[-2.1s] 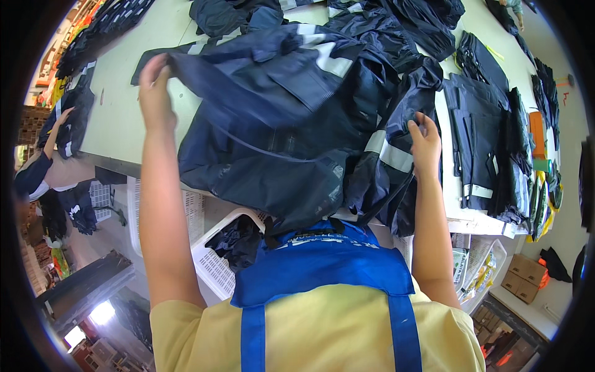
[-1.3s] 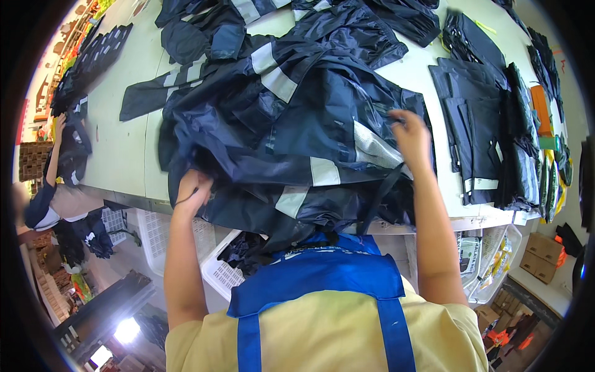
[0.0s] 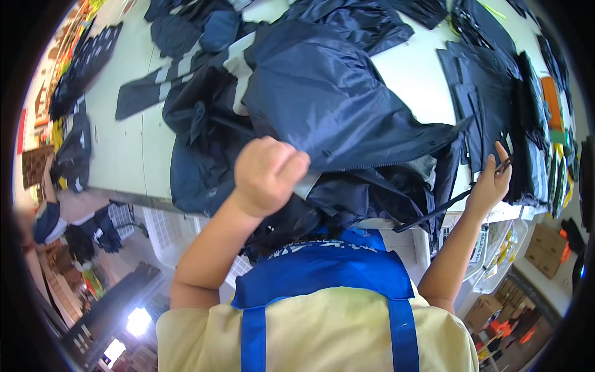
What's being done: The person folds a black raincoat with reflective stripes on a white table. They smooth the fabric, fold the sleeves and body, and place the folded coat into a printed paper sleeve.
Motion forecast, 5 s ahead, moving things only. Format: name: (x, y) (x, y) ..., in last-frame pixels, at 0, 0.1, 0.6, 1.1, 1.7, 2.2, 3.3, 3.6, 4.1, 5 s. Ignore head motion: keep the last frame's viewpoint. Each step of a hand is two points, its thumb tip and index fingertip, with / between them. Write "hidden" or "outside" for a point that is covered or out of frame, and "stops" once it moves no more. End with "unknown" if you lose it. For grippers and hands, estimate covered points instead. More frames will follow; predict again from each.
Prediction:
black raincoat with reflective stripes: (307, 130) (289, 140) (260, 163) (283, 168) (298, 192) (237, 211) (240, 224) (239, 229) (325, 240) (214, 213)
thread snips on a black strap: (503, 166) (463, 162) hidden hidden hidden (399, 209) (369, 212) (401, 221) (522, 153) hidden
left hand: (294, 162)/(299, 158) (305, 187)/(309, 184) (319, 231)/(324, 217) (299, 90)/(282, 59) (308, 174)/(307, 118) (319, 199)/(316, 167) (321, 218)/(307, 188) (323, 215)/(313, 190) (330, 228)/(316, 170) (280, 213)/(255, 191)
right hand: (493, 159)/(497, 146) (456, 154)/(456, 138) (319, 118)/(313, 96) (341, 158)/(336, 138) (414, 127)/(391, 117) (345, 202)/(362, 182) (357, 220)/(378, 209) (398, 229)/(403, 209) (520, 123)/(529, 126) (339, 226)/(322, 198)

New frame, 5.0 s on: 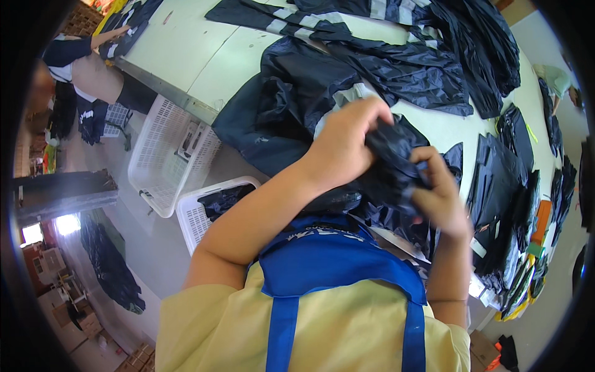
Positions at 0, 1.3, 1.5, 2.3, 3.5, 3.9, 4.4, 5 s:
black raincoat with reflective stripes: (316, 126) (332, 102) (331, 108) (333, 109) (325, 97) (324, 93) (324, 95) (326, 97)
left hand: (384, 156)/(390, 125) (336, 101)/(351, 109) (294, 91)/(295, 84) (296, 142)/(296, 139) (313, 142)/(309, 134) (311, 143)/(308, 143) (309, 140)/(304, 136) (289, 126)/(287, 125)
right hand: (418, 189)/(419, 162) (429, 79)/(418, 81) (430, 133)/(426, 122) (439, 27)/(436, 32) (311, 135)/(313, 121) (315, 117)/(321, 114) (313, 113)/(319, 115) (323, 115)/(322, 116)

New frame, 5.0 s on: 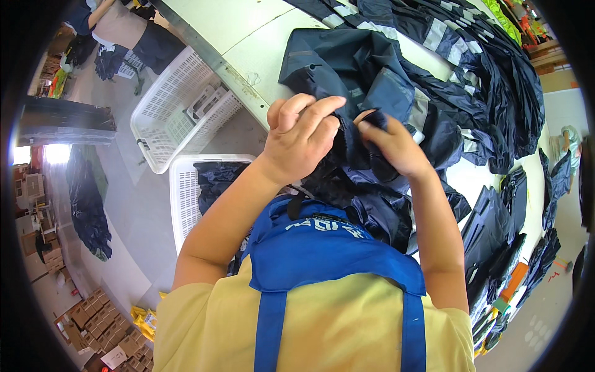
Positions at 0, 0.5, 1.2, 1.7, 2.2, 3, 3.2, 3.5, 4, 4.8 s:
black raincoat with reflective stripes: (372, 112) (374, 112) (383, 113) (389, 106) (382, 124) (408, 165) (393, 136) (398, 135) (376, 140) (369, 143)
left hand: (331, 127)/(332, 127) (358, 135)/(360, 135) (367, 157)/(370, 147) (361, 154)/(360, 144) (293, 51)/(300, 42) (385, 71)/(375, 61) outside outside (354, 162)/(376, 149) (363, 165)/(360, 159)
right hand: (362, 127)/(359, 126) (380, 130)/(389, 113) (380, 137)/(392, 125) (370, 156)/(383, 135) (439, 206)/(447, 184) (387, 122)/(386, 123) (420, 185)/(417, 188) (430, 246)/(428, 252) (392, 232)/(398, 225) (398, 221)/(402, 222)

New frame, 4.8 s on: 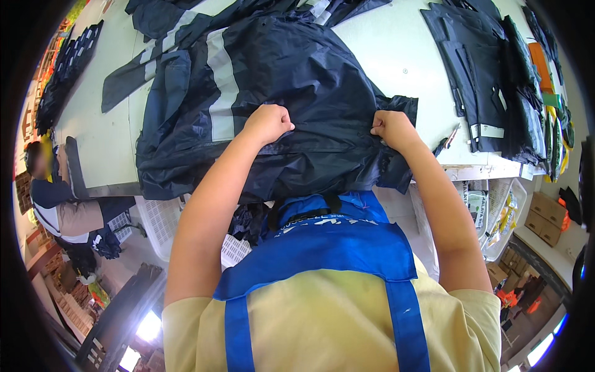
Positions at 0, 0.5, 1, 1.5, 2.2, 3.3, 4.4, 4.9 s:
black raincoat with reflective stripes: (274, 107) (280, 113) (281, 119) (280, 118) (278, 114) (310, 115) (250, 197) (324, 85)
left hand: (291, 127)/(284, 125) (283, 143)/(276, 134) (205, 192)/(195, 190) (201, 176)/(203, 173) (204, 169)/(200, 171) (151, 158)/(154, 155) (100, 199)/(101, 172) (98, 17)/(108, 17)
right hand: (374, 132)/(380, 128) (410, 117)/(415, 112) (276, 150)/(276, 145) (281, 146)/(282, 141) (281, 143)/(284, 136) (472, 130)/(477, 120) (574, 147)/(568, 128) unknown

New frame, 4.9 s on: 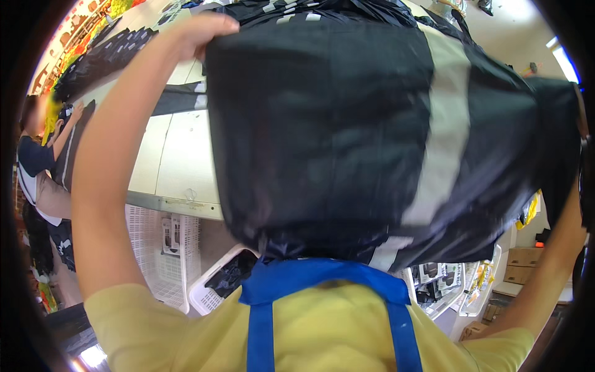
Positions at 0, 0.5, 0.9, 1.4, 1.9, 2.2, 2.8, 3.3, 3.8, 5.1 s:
black raincoat with reflective stripes: (372, 139) outside (304, 108) (305, 145) (301, 144) (302, 147) (311, 151) stops
right hand: (565, 124)/(567, 126) (561, 104)/(557, 94) (420, 175)/(414, 169) (403, 265)/(404, 259) (341, 220)/(330, 188) (402, 173)/(402, 162) (332, 220)/(332, 191) (336, 214)/(339, 189) (337, 213)/(337, 189) (371, 184)/(374, 170)

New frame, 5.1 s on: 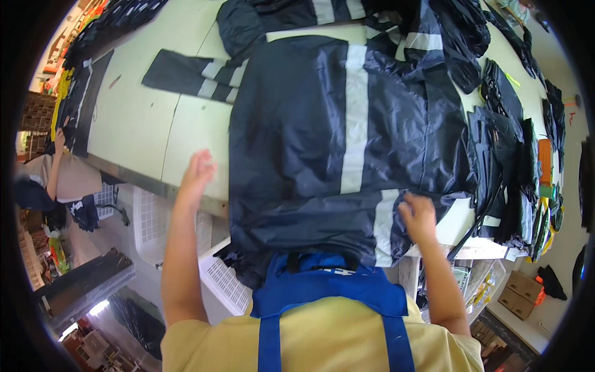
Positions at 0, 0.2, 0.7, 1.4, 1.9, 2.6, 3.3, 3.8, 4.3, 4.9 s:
black raincoat with reflective stripes: (344, 149) (349, 136) (346, 127) (355, 129) (354, 137) (349, 126) (347, 154) (341, 155) (343, 147) (350, 148)
left hand: (214, 164)/(209, 152) (241, 82)/(230, 86) (236, 86)/(222, 69) (296, 37)/(283, 25) (324, 144)/(316, 134) (238, 27)/(214, 25) (261, 195)/(256, 174) (238, 233)/(224, 216) (221, 159)/(228, 176) (239, 192)/(234, 196)
right hand: (405, 203)/(412, 187) (442, 74)/(454, 68) (365, 66)/(370, 71) (436, 59)/(442, 56) (452, 60)/(448, 58) (479, 57)/(486, 56) (394, 209)/(404, 184) (407, 253)/(403, 242) (428, 148)/(429, 147) (457, 191)/(458, 198)

